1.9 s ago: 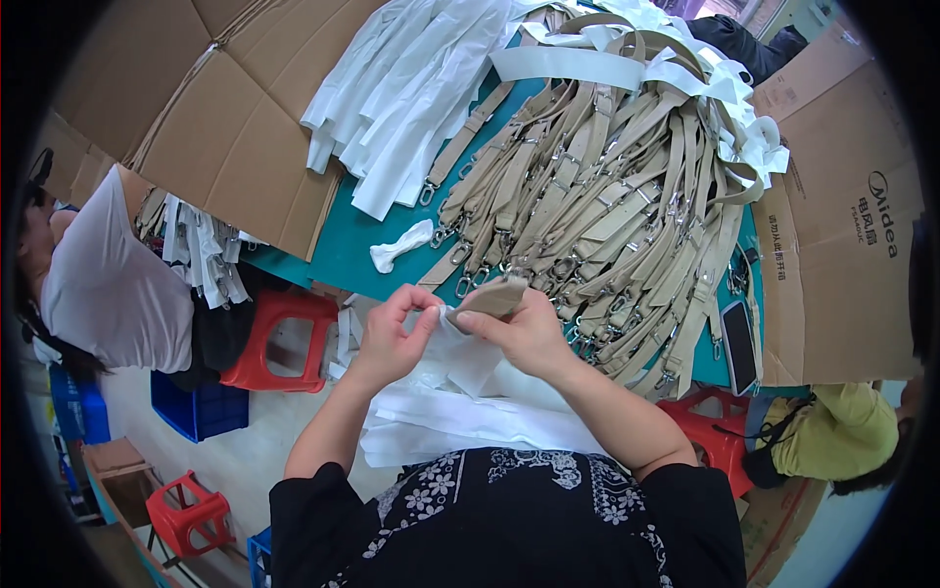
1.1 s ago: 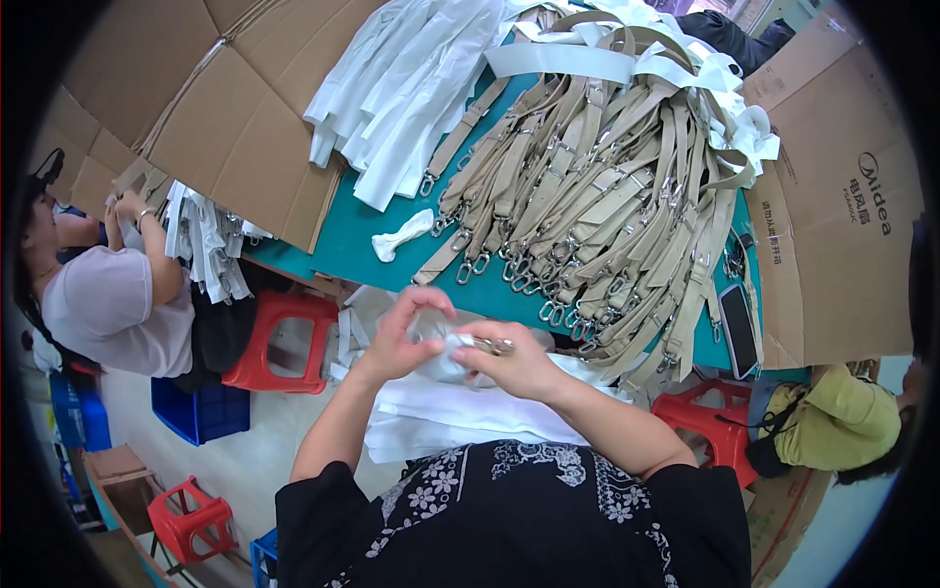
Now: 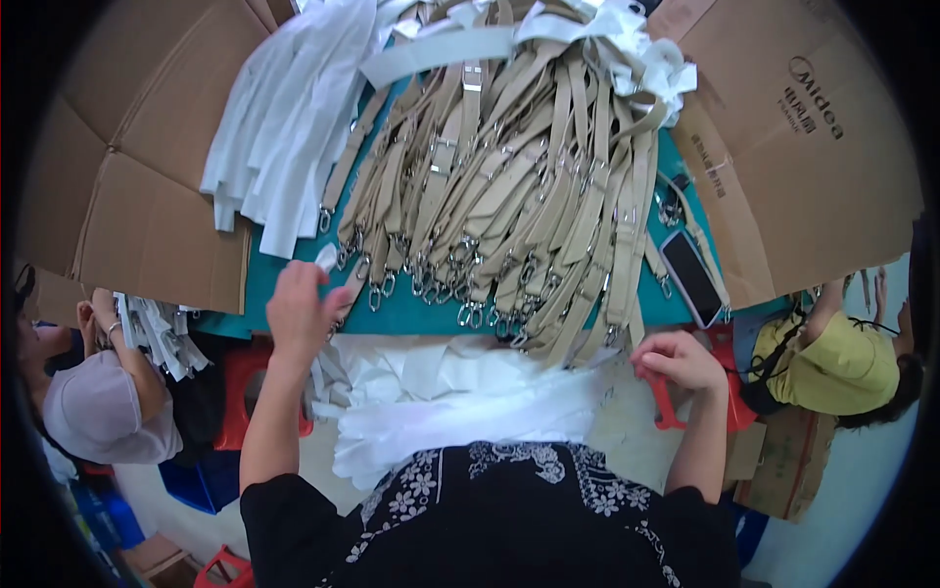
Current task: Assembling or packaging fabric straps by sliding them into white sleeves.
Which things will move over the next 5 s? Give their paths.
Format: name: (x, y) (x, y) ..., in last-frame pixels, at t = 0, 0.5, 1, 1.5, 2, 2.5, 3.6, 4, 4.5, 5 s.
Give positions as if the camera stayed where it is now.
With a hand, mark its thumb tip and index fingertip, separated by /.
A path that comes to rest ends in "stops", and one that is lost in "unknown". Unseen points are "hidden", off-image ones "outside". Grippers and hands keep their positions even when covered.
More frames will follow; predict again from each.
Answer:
white sleeve: hidden hidden hidden (348, 361) (364, 362) (378, 369) (402, 371) (395, 367) (414, 366) (403, 364)
beige strap with metal clasps: hidden hidden hidden hidden hidden (426, 227) (450, 329) (449, 331) (427, 330) (438, 321)
left hand: (343, 298)/(333, 293) (388, 391)/(388, 385) unknown
right hand: (640, 361)/(634, 364) (491, 295)/(488, 281) (511, 175)/(515, 171) (444, 220)/(462, 193) (468, 207)/(473, 180) (440, 219)/(440, 208) (475, 329)/(466, 313) (471, 331)/(465, 316) (449, 341)/(424, 310) (466, 310)/(455, 290)

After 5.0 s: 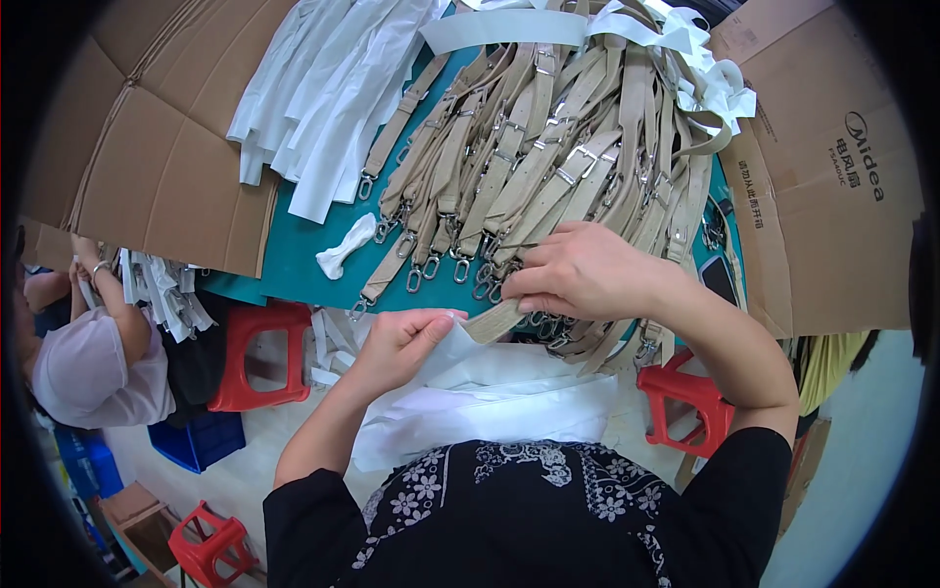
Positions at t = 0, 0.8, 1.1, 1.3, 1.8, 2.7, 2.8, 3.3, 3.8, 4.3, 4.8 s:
white sleeve: (445, 356) (429, 343) (427, 329) (435, 333) (401, 330) (380, 336) (382, 341) (382, 332) (411, 330) (443, 337) (380, 338)
beige strap with metal clasps: (496, 319) (473, 310) (467, 292) (467, 312) (442, 293) (415, 295) (410, 298) (472, 214) (491, 228) (530, 241) (530, 192)
left hand: (448, 323)/(458, 321) (423, 306)/(437, 297) (414, 305)/(430, 294) (425, 308)/(441, 303) (390, 301)/(401, 310) (362, 303)/(377, 298) (366, 306)/(381, 302) (356, 299)/(369, 301) (388, 301)/(393, 298) (431, 318)/(432, 316) (365, 304)/(375, 299)
right hand: (530, 312)/(520, 289) (512, 297)/(520, 280) (498, 277)/(510, 266) (489, 304)/(501, 293) (484, 290)/(498, 269) (432, 265)/(451, 239) (428, 273)/(449, 248) (403, 304)/(411, 284) (426, 327)/(423, 328) (486, 307)/(472, 310) (506, 215)/(500, 205)

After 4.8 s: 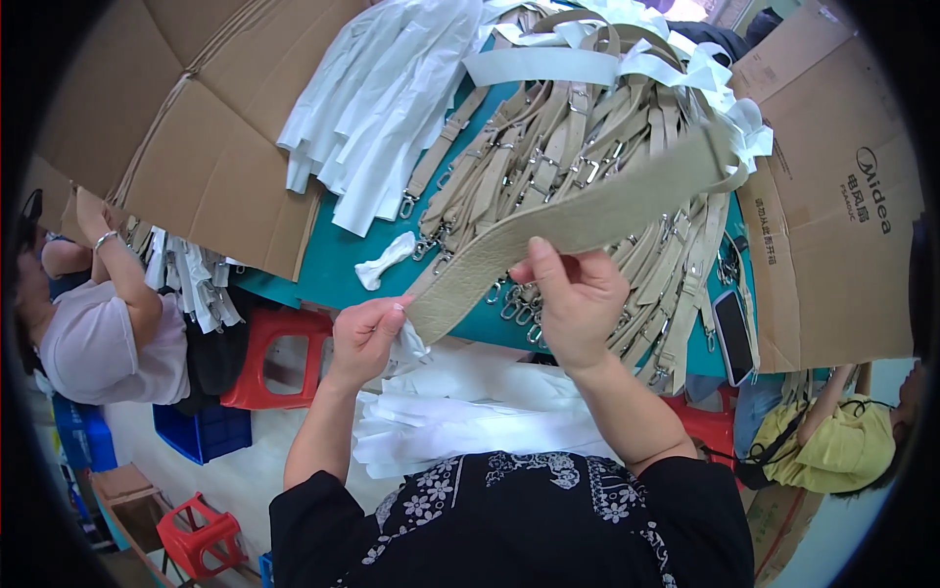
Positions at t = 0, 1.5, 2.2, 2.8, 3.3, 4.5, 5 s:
white sleeve: (408, 350) (440, 346) (556, 426) (499, 437) (499, 437) hidden hidden
beige strap with metal clasps: (566, 223) (476, 324) hidden hidden hidden hidden hidden
left hand: (405, 314)/(413, 311) (434, 331)/(435, 307) (371, 429)/(367, 420) (381, 270)/(375, 259) (406, 390)/(433, 389) (521, 334)/(528, 303) (517, 320)/(523, 327)
right hand: (544, 242)/(539, 234) (448, 332)/(462, 328) (761, 388)/(760, 370) (683, 399)/(684, 395) (721, 334)/(714, 332) (577, 349)/(593, 338) (579, 356)/(589, 334)

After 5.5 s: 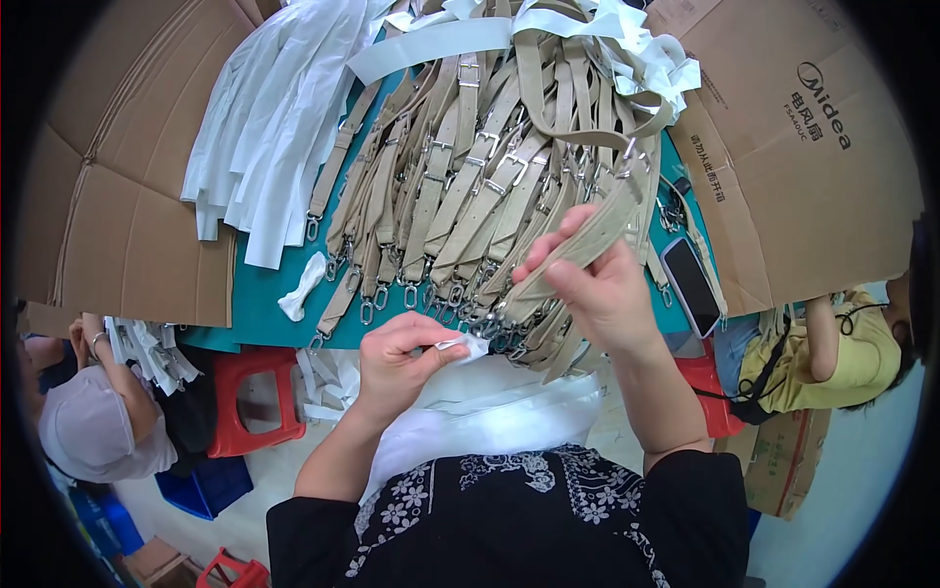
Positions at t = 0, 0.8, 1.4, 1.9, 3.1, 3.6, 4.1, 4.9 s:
white sleeve: (463, 350) (468, 355) (469, 348) (480, 302) (506, 281) (505, 265) (560, 105) (374, 279)
beige strap with metal clasps: (595, 235) (584, 221) (541, 195) (534, 157) (559, 158) (541, 132) outside (624, 130)
left hand: (461, 354)/(455, 341) (467, 354)/(465, 345) (466, 345)/(466, 338) (470, 256)/(477, 252) (503, 253)/(512, 233) (486, 238)/(494, 229) (490, 296)/(528, 239) (229, 454)/(211, 440)
right hand: (554, 267)/(562, 226) (522, 292)/(525, 254) (494, 295)/(490, 266) (507, 197)/(476, 200) (543, 226)/(528, 210) (537, 182)/(519, 171) outside (577, 154)/(570, 145)

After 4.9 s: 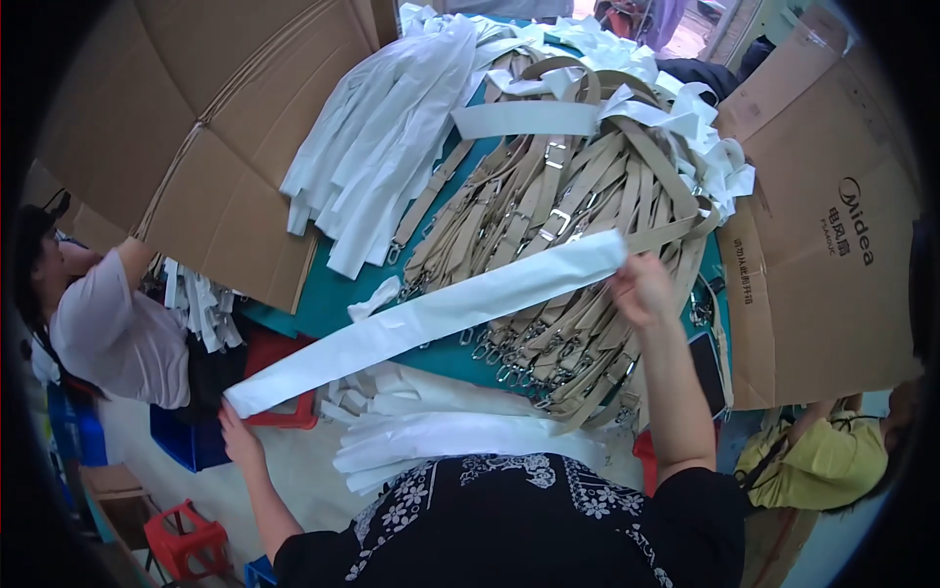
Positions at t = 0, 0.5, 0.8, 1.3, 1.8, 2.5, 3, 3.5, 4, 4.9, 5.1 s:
white sleeve: (433, 316) (476, 334) (483, 343) (454, 350) (438, 351) (424, 352) (425, 352) (393, 353) (452, 341) (435, 346) (449, 360)
beige strap with metal clasps: (661, 232) (577, 259) (563, 267) (537, 252) (513, 270) (500, 270) (533, 266) (476, 295) (535, 277) (472, 314) (493, 331)
left hand: (248, 428)/(234, 411) (501, 300)/(507, 298) (498, 309)/(502, 307) (468, 313)/(473, 310) (439, 327)/(435, 330) (421, 323)/(421, 329) (420, 331)/(419, 333) (401, 321)/(403, 321) (452, 317)/(452, 320) (443, 318)/(443, 311) (427, 388)/(435, 376)
right hand: (619, 248)/(615, 239) (530, 292)/(536, 266) (582, 242)/(570, 237) (512, 278)/(509, 266) (539, 232)/(509, 240) (534, 219)/(508, 210) (514, 265)/(507, 247) (414, 336)/(407, 310) (597, 214)/(576, 199) (480, 310)/(460, 316) (508, 317)/(489, 319)

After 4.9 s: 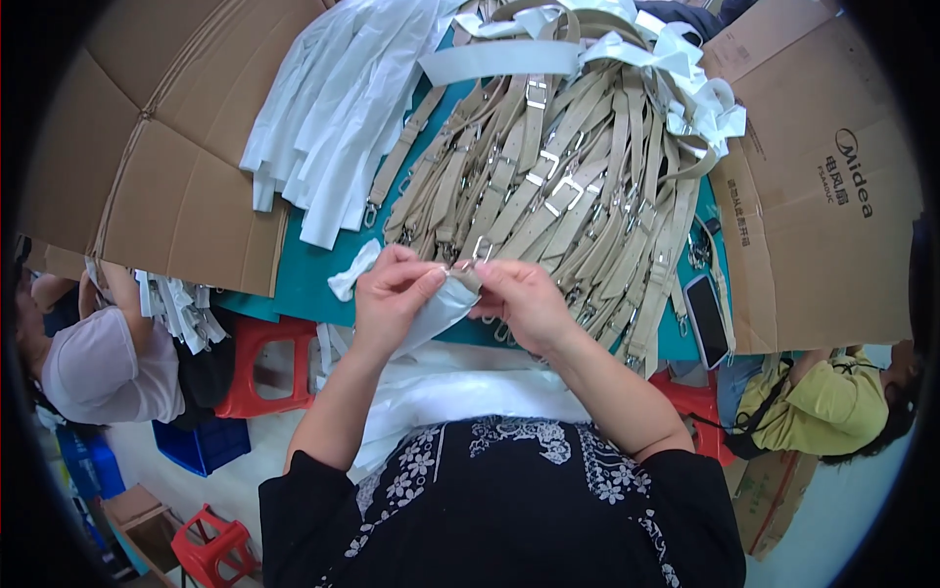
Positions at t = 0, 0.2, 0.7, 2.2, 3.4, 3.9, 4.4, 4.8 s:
white sleeve: (438, 313) (455, 328) (521, 428) (519, 404) hidden hidden hidden hidden
beige strap with metal clasps: (473, 270) (498, 288) hidden hidden hidden hidden hidden hidden
white sleeve: hidden hidden hidden hidden (473, 334) (458, 309) (468, 316) (472, 311)
beige strap with metal clasps: hidden hidden hidden hidden (630, 270) (583, 256) (586, 218) (574, 226)
left hand: (440, 277)/(440, 269) (430, 357)/(436, 340) (380, 436)/(368, 436) (412, 362)/(417, 358) (487, 314)/(486, 312) (452, 312)/(446, 300) stops
right hand: (482, 266)/(459, 273) (515, 271)/(493, 275) (701, 404)/(693, 399) (608, 302)/(608, 294) (655, 249)/(629, 261) (631, 222)/(597, 225) (585, 220)/(557, 213) (567, 231)/(539, 227)

